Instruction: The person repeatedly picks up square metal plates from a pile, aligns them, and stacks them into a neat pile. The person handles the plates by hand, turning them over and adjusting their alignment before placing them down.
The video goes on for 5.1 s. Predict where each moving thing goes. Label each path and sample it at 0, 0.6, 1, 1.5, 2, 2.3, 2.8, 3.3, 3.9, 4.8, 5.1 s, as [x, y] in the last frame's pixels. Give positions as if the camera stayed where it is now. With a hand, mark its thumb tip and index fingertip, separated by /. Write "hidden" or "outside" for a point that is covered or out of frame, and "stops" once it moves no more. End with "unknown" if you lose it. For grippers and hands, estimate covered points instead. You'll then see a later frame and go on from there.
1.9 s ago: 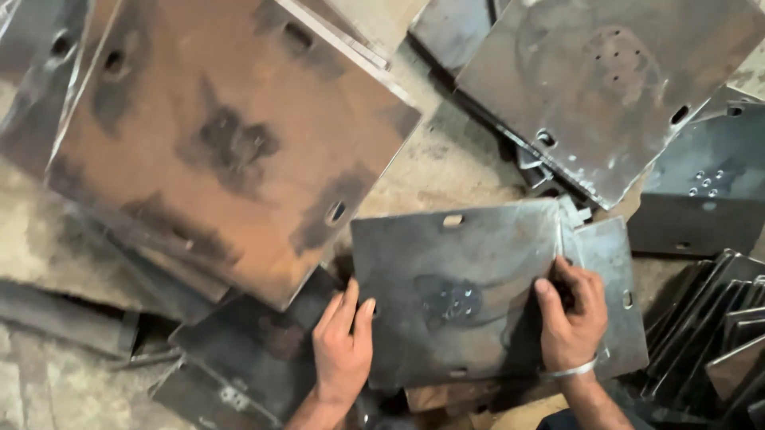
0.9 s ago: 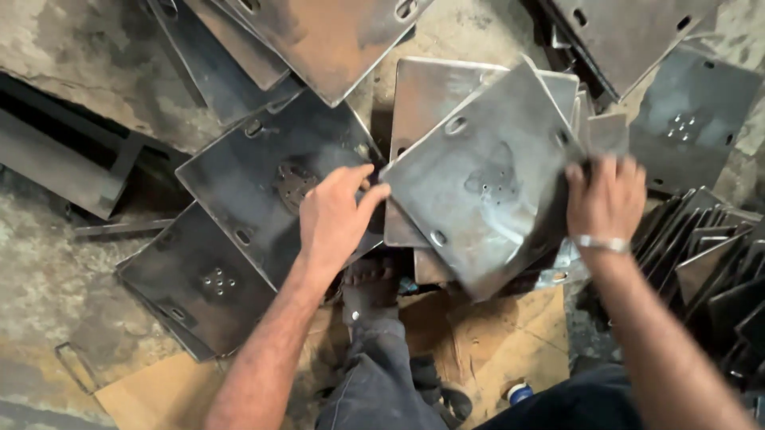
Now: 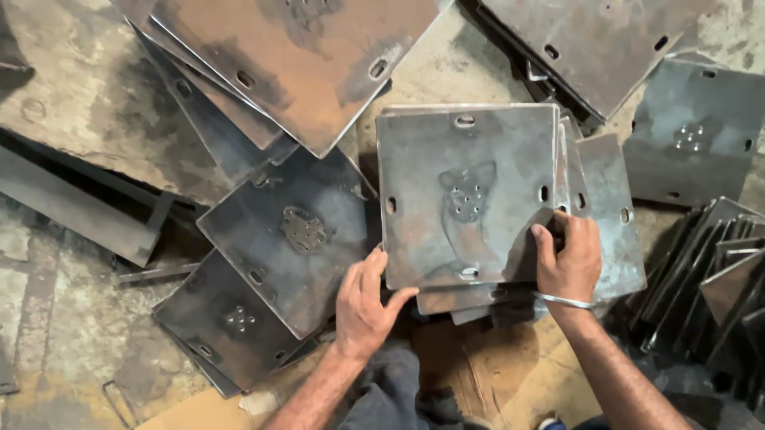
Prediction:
grey square metal plate with slots: [467, 201] [461, 188] [456, 193] [457, 191] [451, 186] [455, 189] [452, 209] [452, 229] [452, 228] [456, 176] [459, 180]
left hand: [412, 288]/[381, 252] [392, 283]/[374, 254] [389, 282]/[372, 254] [387, 282]/[374, 256] [382, 277]/[371, 253] [387, 279]/[371, 253] [390, 292]/[364, 272] [382, 291]/[364, 297] [381, 289]/[360, 294] [380, 172]/[364, 156] [380, 173]/[367, 158]
right hand: [536, 228]/[557, 217] [530, 276]/[551, 230] [530, 275]/[546, 232] [536, 284]/[544, 252] [532, 275]/[539, 247] [534, 278]/[544, 246] [493, 230]/[544, 195] [488, 236]/[541, 200] [490, 233]/[543, 202] [509, 201]/[555, 170] [536, 169]/[550, 160]

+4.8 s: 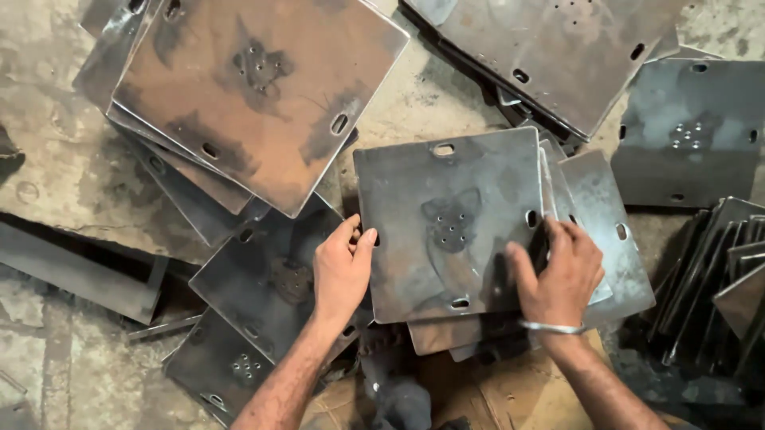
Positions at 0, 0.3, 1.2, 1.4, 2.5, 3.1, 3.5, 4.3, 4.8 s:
grey square metal plate with slots: [449, 228] [453, 232] [450, 226] [447, 229] [446, 217] [446, 223] [446, 238] [452, 203] [444, 194]
left hand: [373, 231]/[358, 215] [373, 234]/[360, 218] [372, 235]/[356, 218] [368, 234]/[357, 222] [362, 237]/[353, 219] [366, 231]/[353, 210] [374, 207]/[358, 197] [370, 184]/[346, 172] [366, 175]/[342, 164]
right hand: [507, 248]/[552, 216] [533, 214]/[546, 203] [530, 217]/[543, 206] [530, 214]/[539, 208] [543, 224]/[543, 204] [526, 221]/[539, 207] [480, 223]/[526, 187] [481, 189]/[528, 149] [476, 182]/[520, 143]

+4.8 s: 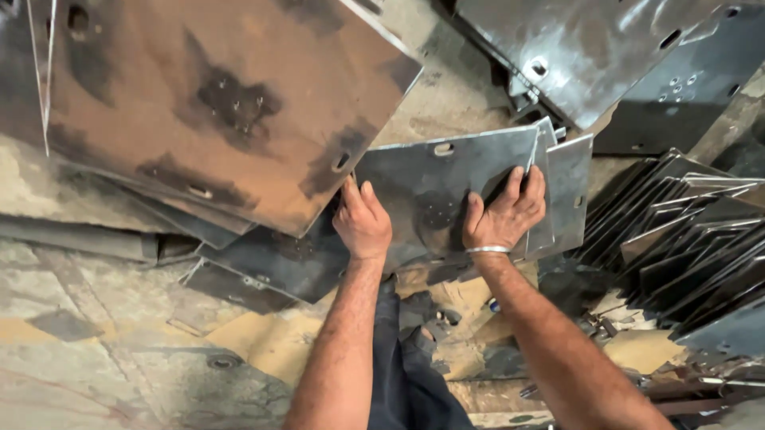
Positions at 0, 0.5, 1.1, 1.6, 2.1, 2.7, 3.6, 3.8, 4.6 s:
grey square metal plate with slots: [439, 210] [441, 217] [433, 210] [431, 215] [425, 212] [466, 203] [448, 258] [436, 318] [403, 344]
left hand: [368, 183]/[346, 167] [368, 183]/[349, 167] [365, 204]/[346, 190] [371, 228]/[359, 226] [375, 247]/[349, 234] [402, 262]/[374, 253] [399, 321]/[408, 315] [403, 368]/[410, 369] [375, 389]/[384, 384]
right hand: [471, 192]/[520, 168] [472, 198]/[526, 178] [464, 187]/[520, 173] [462, 187]/[513, 164] [453, 195]/[500, 166] [502, 188]/[558, 176] [543, 282]/[539, 283] [531, 321]/[528, 324] [472, 325]/[478, 330]

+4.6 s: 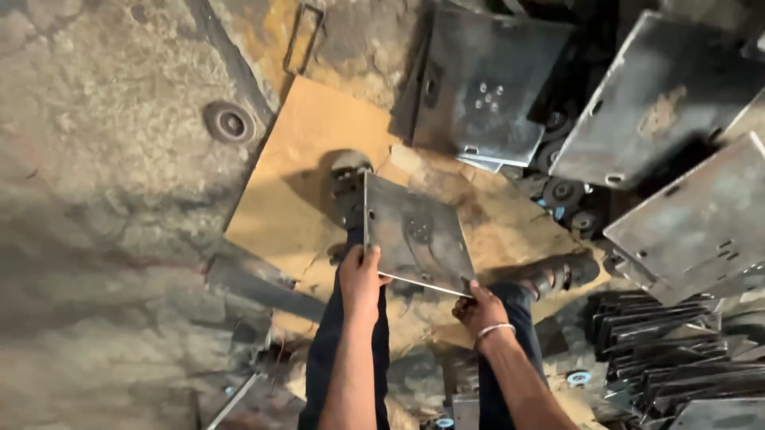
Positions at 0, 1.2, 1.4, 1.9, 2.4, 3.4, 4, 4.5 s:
grey square metal plate with slots: [417, 233] [396, 214] [398, 212] [378, 209] [413, 210] [421, 210] [396, 205] [450, 211]
dark square metal plate with slots: [488, 97] [477, 116] [445, 171] [419, 195] [422, 205] [422, 207] [395, 204] [436, 206]
left hand: [377, 239]/[381, 244] [377, 238]/[383, 243] [374, 234]/[382, 236] [370, 228]/[387, 226] [406, 220]/[406, 218] [370, 211]/[362, 188] [356, 199]/[359, 162] [413, 179]/[421, 162]
right hand: [473, 274]/[470, 282] [509, 108]/[526, 91] [491, 198]/[495, 191] [432, 247]/[440, 221] [455, 223]/[463, 226] [463, 260]/[460, 235] [443, 255]/[440, 233] [486, 264]/[490, 254]

